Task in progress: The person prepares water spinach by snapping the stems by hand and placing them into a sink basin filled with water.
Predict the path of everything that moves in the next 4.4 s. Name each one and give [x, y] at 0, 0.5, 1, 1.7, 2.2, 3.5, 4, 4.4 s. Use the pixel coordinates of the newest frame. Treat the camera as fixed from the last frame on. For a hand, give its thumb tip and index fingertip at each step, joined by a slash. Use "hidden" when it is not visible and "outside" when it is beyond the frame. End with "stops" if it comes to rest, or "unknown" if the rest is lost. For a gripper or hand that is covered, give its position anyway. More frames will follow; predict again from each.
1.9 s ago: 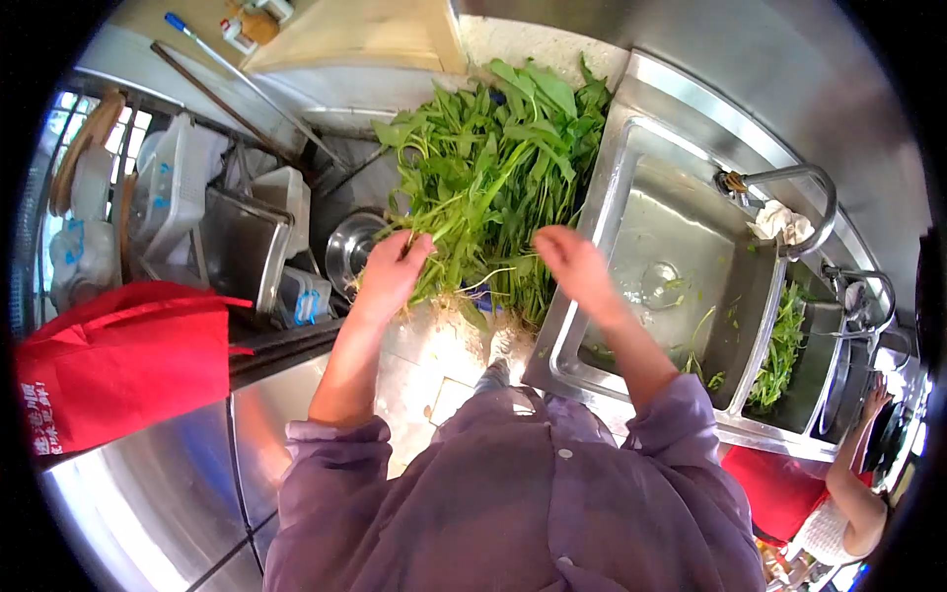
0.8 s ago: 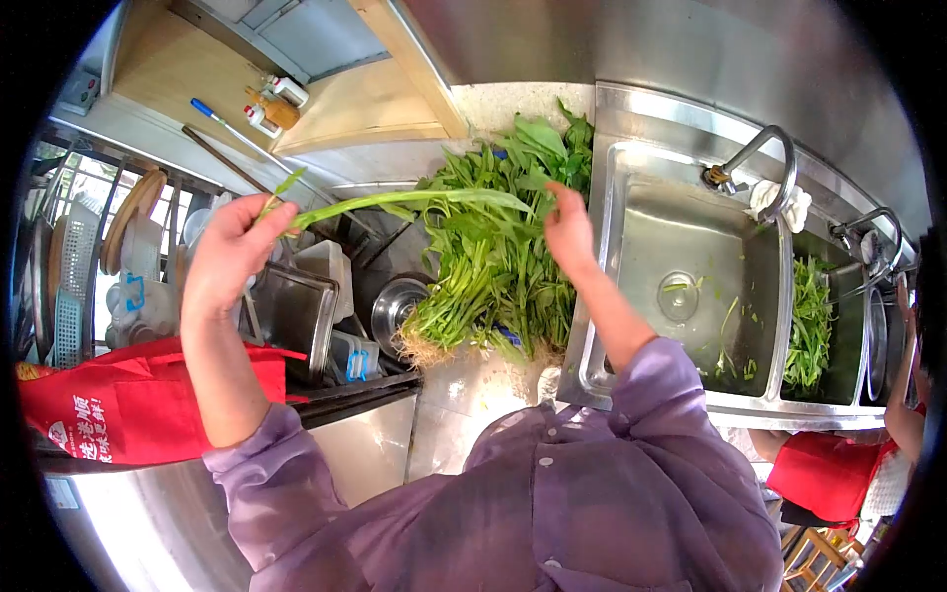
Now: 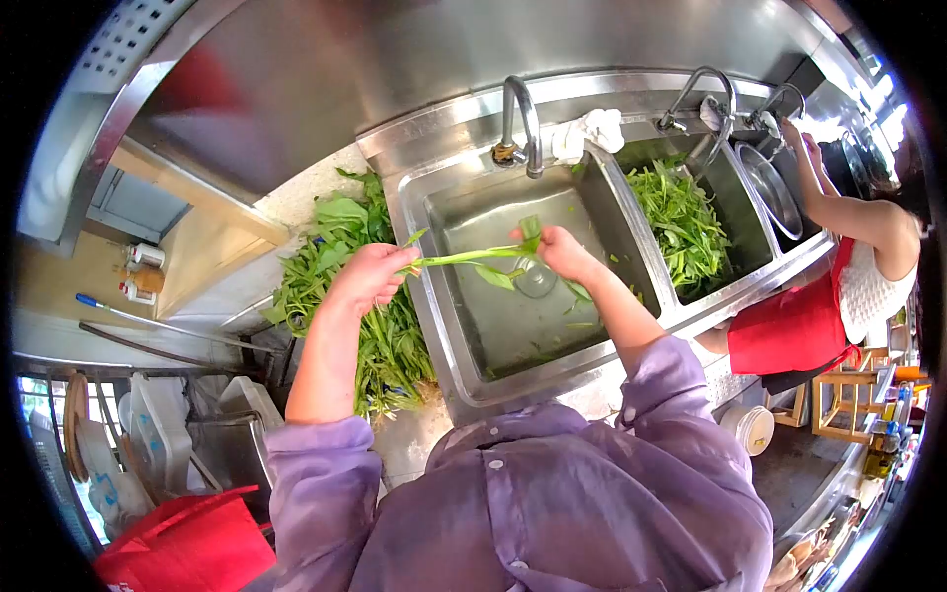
water spinach stalk: [473, 258] [493, 257] [480, 268] [464, 285] [366, 363] [383, 312] [374, 341] hidden
left hand: [418, 250]/[415, 268] [449, 255]/[445, 270] [458, 262]/[454, 280] [456, 268]/[466, 291] [377, 356]/[372, 359] [402, 318]/[407, 327] [385, 334]/[392, 333] [401, 361]/[390, 366]
right hand: [529, 243]/[515, 237] [550, 237]/[543, 232] [515, 266]/[512, 257] [484, 272]/[473, 280] [544, 274]/[543, 279] [414, 320]/[401, 312] [515, 258]/[519, 238] [500, 280]/[490, 290]

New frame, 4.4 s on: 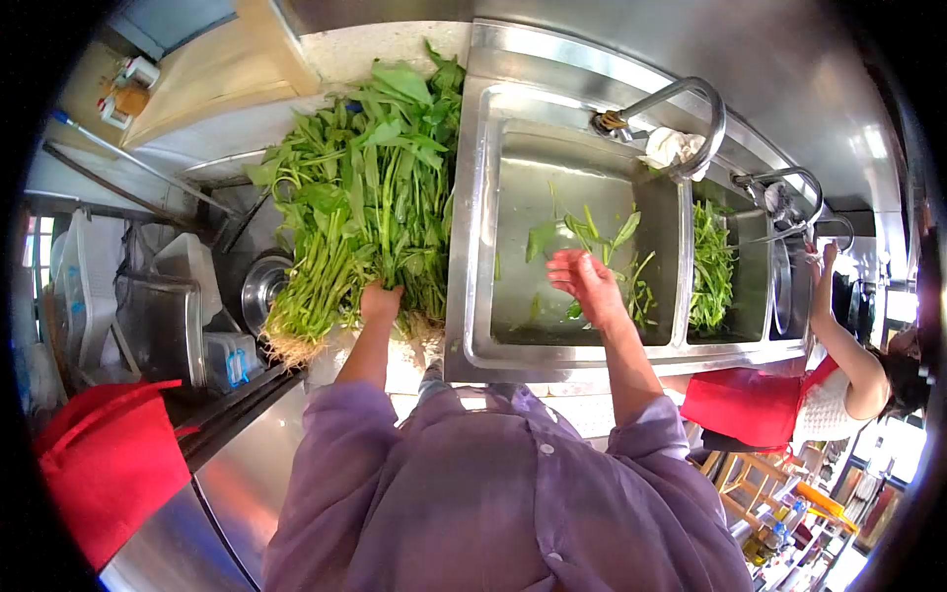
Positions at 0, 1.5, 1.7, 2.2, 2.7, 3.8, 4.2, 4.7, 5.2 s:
leafy water spinach stalk: [385, 229] [548, 262] [529, 275] [550, 257] [565, 258] [539, 259] [548, 257] [540, 264] [537, 276]
left hand: [400, 281]/[382, 282] [417, 335]/[402, 322] [415, 327]/[406, 314] [446, 322]/[440, 310] [452, 311]/[449, 297] [473, 281]/[469, 265] [501, 287]/[490, 275] [519, 287]/[501, 277] [527, 292]/[514, 278]
right hand: [583, 254]/[559, 256] [624, 267]/[625, 246] [602, 289]/[596, 266] [641, 228]/[629, 231] [620, 242]/[609, 243] [588, 257]/[575, 259] [622, 234]/[627, 217] [610, 241]/[593, 249] [574, 271]/[566, 266]

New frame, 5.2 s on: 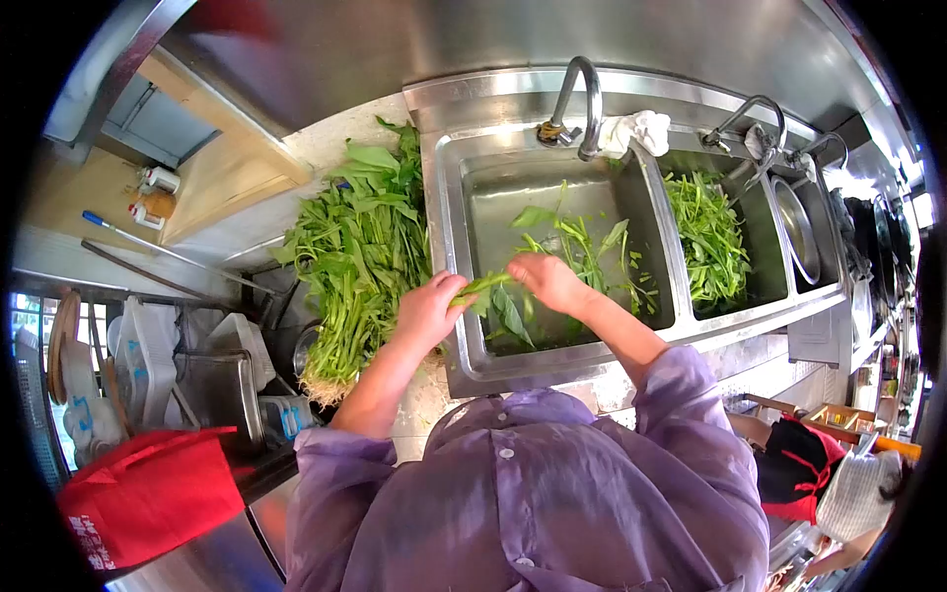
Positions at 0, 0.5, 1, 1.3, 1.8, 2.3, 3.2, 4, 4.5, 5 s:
leafy water spinach stalk: [482, 284] [477, 291] [364, 373] [366, 362] hidden hidden hidden hidden hidden hidden
long water spinach stalks: hidden hidden hidden hidden [377, 290] [317, 311] [439, 278] [465, 285] [469, 279] [465, 271]
left hand: [473, 299]/[461, 289] [484, 291]/[479, 287] [361, 376]/[361, 376] [356, 361]/[349, 360] [413, 338]/[408, 348] [306, 356]/[312, 356] [365, 365]/[357, 353] [398, 342]/[388, 329] [424, 324]/[409, 308] [440, 299]/[430, 293]
right hand: [515, 271]/[512, 270] [495, 282]/[497, 288] [505, 323]/[492, 302] [553, 262]/[552, 241] [535, 296]/[539, 280] [508, 279]/[510, 264] [524, 227]/[521, 220] [529, 253]/[533, 257] [560, 230]/[561, 213] [566, 214]/[558, 220]

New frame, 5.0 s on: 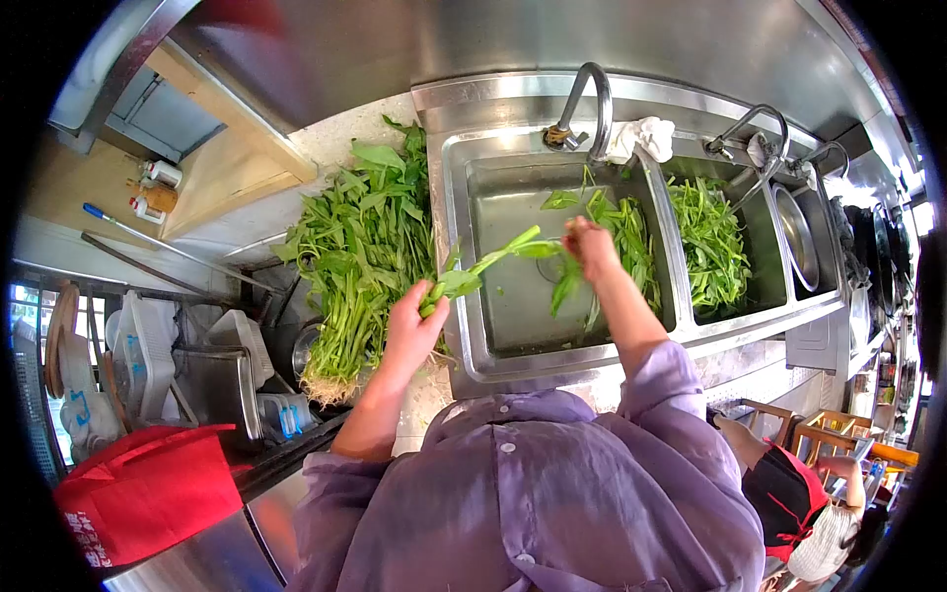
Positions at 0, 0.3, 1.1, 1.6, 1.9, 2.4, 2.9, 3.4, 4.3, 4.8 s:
long water spinach stalks: [473, 272] [464, 277] [464, 273] [471, 277] [445, 276] [325, 408] [316, 416] [325, 372] hidden hidden
bunch of water spinach with roots: hidden hidden hidden hidden hidden [387, 281] [402, 276] [325, 263] [354, 304] [371, 307]
left hand: [448, 299]/[438, 293] [446, 294]/[442, 295] [444, 264]/[447, 265] [452, 262]/[451, 273] [440, 271]/[443, 283] [316, 399]/[320, 393] [315, 408]/[319, 408] [320, 352]/[337, 348] [363, 346]/[369, 341] [387, 346]/[389, 339]
right hand: [573, 217]/[564, 223] [535, 242]/[532, 232] [524, 268]/[532, 272] [534, 259]/[529, 248] [524, 243]/[518, 262] [400, 296]/[405, 290] [401, 336]/[409, 308] [339, 291]/[339, 277] [383, 329]/[388, 327] [398, 342]/[395, 337]

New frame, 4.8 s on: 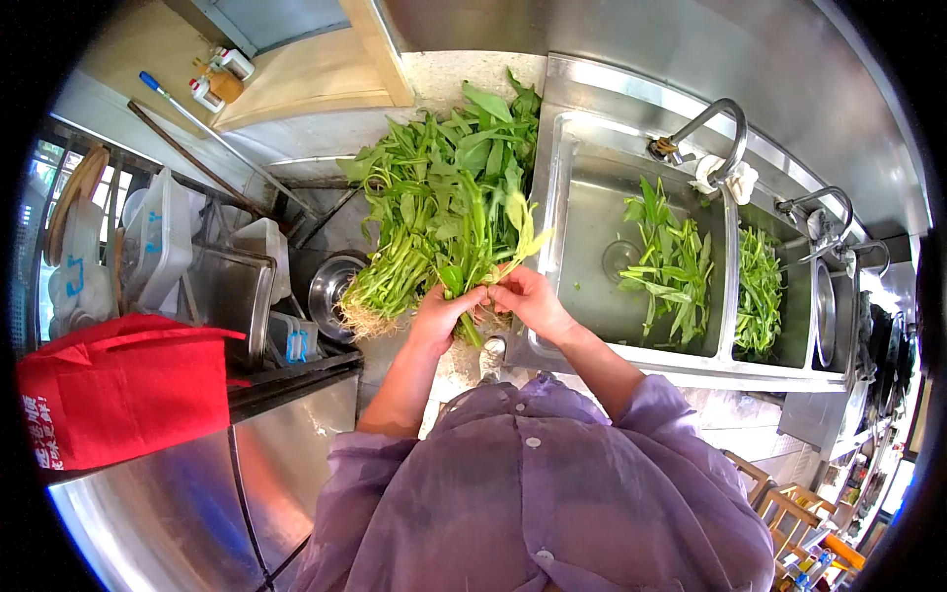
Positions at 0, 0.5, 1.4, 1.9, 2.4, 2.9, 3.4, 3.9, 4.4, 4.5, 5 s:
bunch of water spinach with roots: [473, 244] [470, 248] [449, 263] [436, 266] [443, 261] [484, 235] [498, 264] [409, 253] [432, 223] [442, 225] [570, 278]
left hand: [480, 289]/[480, 283] [477, 277]/[475, 276] [444, 325]/[441, 321] [428, 320]/[436, 331] [430, 293]/[440, 315] [474, 309]/[464, 319] [471, 323]/[449, 317] [369, 346]/[375, 337] [333, 339]/[359, 346] [341, 331]/[368, 337] [473, 280]/[464, 286]
right hand: [492, 288]/[488, 282] [502, 286]/[497, 280] [495, 268]/[483, 257] [505, 259]/[493, 247] [459, 300]/[457, 290] [653, 191]/[639, 184] [524, 261]/[517, 247] [545, 242]/[529, 230] [537, 174]/[536, 148] [542, 190]/[537, 166] [641, 278]/[634, 292]

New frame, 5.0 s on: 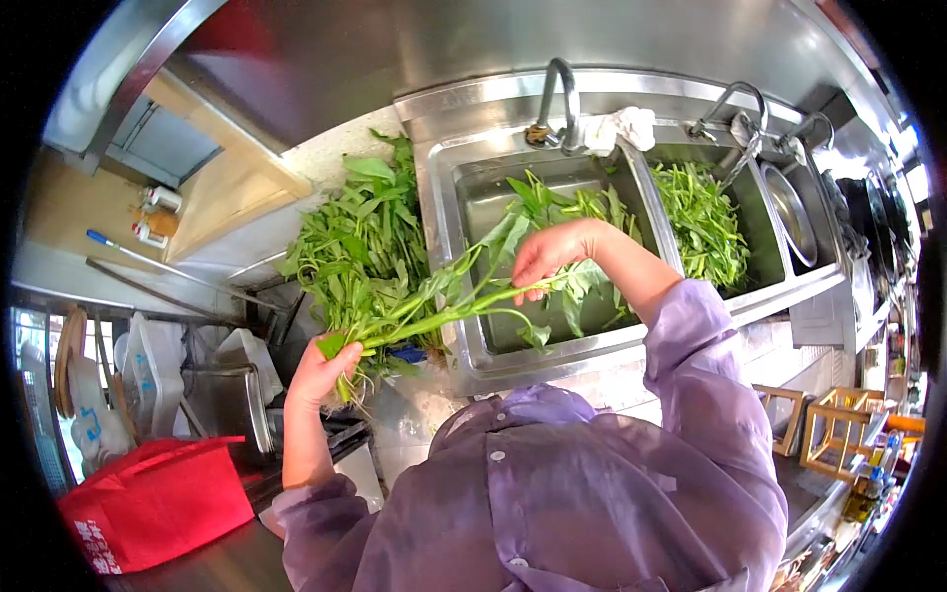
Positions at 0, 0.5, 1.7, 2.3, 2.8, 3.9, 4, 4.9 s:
bunch of water spinach with roots: [444, 311] [483, 302] [472, 280] [480, 279] [509, 278] [501, 274] [497, 272] [501, 260]
left hand: [358, 345]/[358, 350] [422, 349]/[400, 340] [433, 328]/[430, 337] [442, 321]/[440, 329] [454, 323]/[453, 332] [459, 304]/[458, 313] [463, 300]/[461, 311] [483, 278]/[486, 295]
right hand: [516, 282]/[520, 297] [548, 292]/[545, 294] [575, 230]/[573, 205] [528, 258]/[534, 253] [598, 283]/[597, 260] [546, 256]/[543, 252] [543, 253]/[542, 254] [534, 233]/[533, 239]

